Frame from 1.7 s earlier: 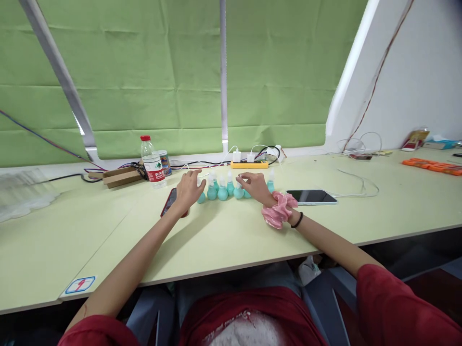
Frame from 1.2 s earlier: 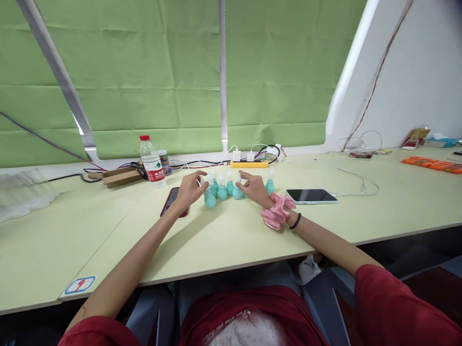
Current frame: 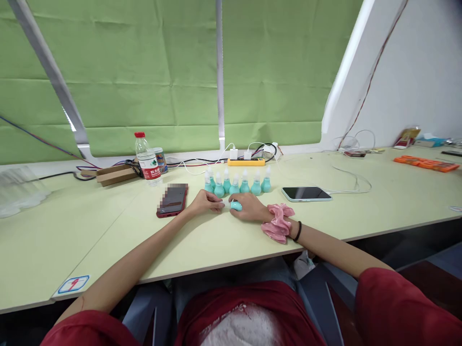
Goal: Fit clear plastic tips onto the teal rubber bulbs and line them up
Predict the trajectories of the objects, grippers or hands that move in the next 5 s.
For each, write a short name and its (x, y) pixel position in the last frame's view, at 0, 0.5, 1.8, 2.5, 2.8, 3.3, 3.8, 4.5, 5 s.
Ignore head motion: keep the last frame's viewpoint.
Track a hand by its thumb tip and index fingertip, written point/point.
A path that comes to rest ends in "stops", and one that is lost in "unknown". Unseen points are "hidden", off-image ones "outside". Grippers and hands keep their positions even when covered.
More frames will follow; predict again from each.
left hand: (224, 205)/(223, 204) (223, 205)/(220, 205) (230, 203)/(231, 204) (227, 201)/(226, 203) (226, 201)/(225, 204) (223, 199)/(224, 201) (223, 201)/(224, 204) (228, 198)/(223, 199) (212, 204)/(215, 203)
right hand: (234, 208)/(230, 202) (236, 206)/(238, 206) (236, 207)/(231, 203) (236, 206)/(232, 203) (236, 205)/(232, 202) (232, 208)/(229, 202) (230, 211)/(231, 212) (233, 211)/(231, 207) (233, 205)/(233, 201)

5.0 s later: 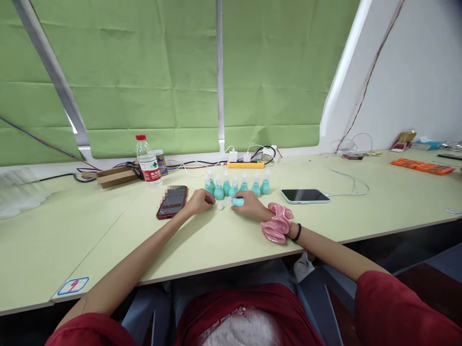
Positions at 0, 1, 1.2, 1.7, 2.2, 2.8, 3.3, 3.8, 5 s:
teal rubber bulb: (238, 202) (231, 209) (237, 200) (234, 199) stops
clear plastic tip: (230, 201) (223, 208) (218, 198) hidden hidden hidden hidden hidden hidden
left hand: (212, 205)/(215, 205) (228, 196)/(218, 208) (219, 186)/(213, 201) (212, 195)/(205, 200) (214, 200)/(210, 205) (221, 197)/(219, 195) (219, 193)/(219, 190) (210, 173)/(208, 161) unknown
right hand: (233, 206)/(233, 202) (222, 216)/(225, 213) (228, 205)/(231, 202) (233, 197)/(232, 193) (231, 200)/(230, 193) (239, 189)/(235, 184) (238, 191)/(236, 187) (238, 191)/(237, 190) (242, 185)/(240, 182)

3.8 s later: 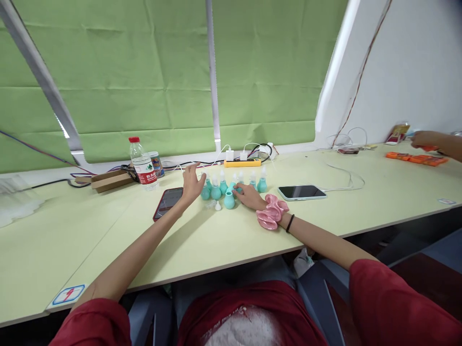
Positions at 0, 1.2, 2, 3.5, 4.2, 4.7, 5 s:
teal rubber bulb: (232, 187) hidden (238, 201) (234, 205) (233, 206) (233, 204) (234, 202)
right hand: (234, 191)/(233, 190) (238, 184)/(236, 182) (230, 204)/(226, 199) (228, 207)/(228, 206) (227, 208)/(227, 206) (227, 205)/(227, 203) (228, 204)/(228, 200)

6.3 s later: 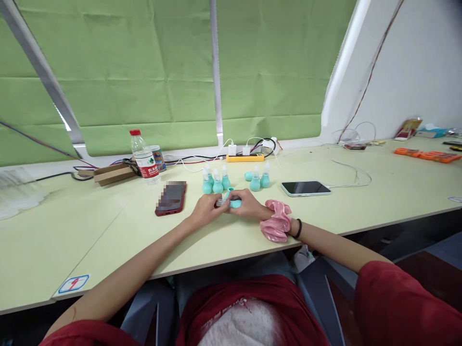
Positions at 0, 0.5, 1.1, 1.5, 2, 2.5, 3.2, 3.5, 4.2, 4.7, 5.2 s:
teal rubber bulb: (235, 204) (229, 210) (233, 199) (247, 184) (242, 192) stops
teal rubber bulb: (255, 184) (255, 184) (255, 184) (255, 184) (255, 185) (255, 185) (251, 184) (236, 204) (237, 202) (239, 211) (239, 212)
clear plastic tip: (224, 203) (220, 200) (215, 197) hidden hidden hidden hidden hidden hidden hidden hidden
clear plastic tip: (256, 173) (256, 173) (256, 173) (256, 173) (256, 173) (256, 173) (248, 174) (225, 199) (225, 200) (231, 196) (230, 197)
left hand: (228, 202)/(221, 208) (223, 199)/(218, 213) (214, 183)/(209, 199) (219, 198)/(212, 198) (217, 195)/(215, 196) (221, 200)/(215, 198) (211, 187)/(211, 192) (226, 197)/(217, 207) (218, 198)/(219, 194) (228, 199)/(228, 200) (227, 199)/(228, 202)
right hand: (226, 209)/(229, 206) (222, 214)/(221, 212) (225, 204)/(228, 202) (242, 182)/(243, 184) (238, 187)/(237, 186) (250, 176)/(257, 171) (242, 181)/(242, 180) (229, 206)/(230, 205) (233, 208)/(230, 205) (232, 205)/(226, 203) (231, 202)/(227, 206)

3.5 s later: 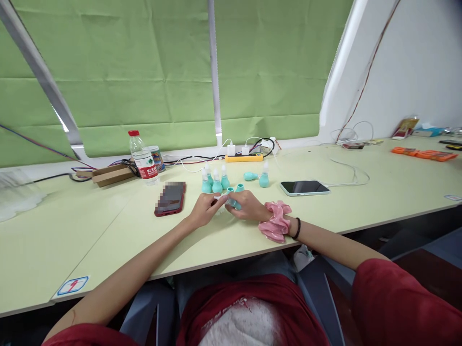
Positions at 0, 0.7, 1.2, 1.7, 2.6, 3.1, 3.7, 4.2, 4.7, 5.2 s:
teal rubber bulb: (235, 204) (237, 202) (239, 211) (238, 212) (238, 211) (239, 208) (240, 204) (231, 205) (231, 207) (252, 180)
clear plastic tip: (224, 199) (225, 200) (230, 196) (230, 197) (229, 197) (230, 195) (235, 191) (224, 202) (224, 203) hidden
left hand: (226, 197)/(217, 207) (218, 198)/(219, 194) (227, 199)/(228, 200) (227, 199)/(227, 202) (225, 201)/(222, 206) (227, 200)/(229, 198) (218, 199)/(218, 200) (225, 196)/(220, 204) (231, 197)/(222, 212) (225, 201)/(216, 203)

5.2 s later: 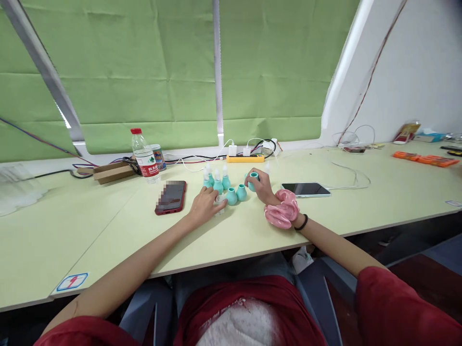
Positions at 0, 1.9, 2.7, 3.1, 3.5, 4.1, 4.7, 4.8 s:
teal rubber bulb: (253, 181) (257, 190) stops
teal rubber bulb: hidden (269, 165) (235, 198) (235, 200) (234, 201) stops
clear plastic tip: hidden (275, 153) (224, 193) (224, 196) stops
left hand: (225, 201)/(217, 203) (221, 196)/(222, 194) (222, 191)/(224, 191) (220, 199)/(223, 195) (220, 197)/(226, 192) (226, 198)/(225, 202) (223, 200)/(222, 205) (223, 199)/(222, 204)
right hand: (249, 179)/(249, 183) (263, 164)/(261, 154) (229, 199)/(227, 188) (229, 201)/(228, 196) (229, 204)/(226, 197) (230, 201)/(230, 197) (231, 202)/(231, 204) (230, 202)/(231, 203)

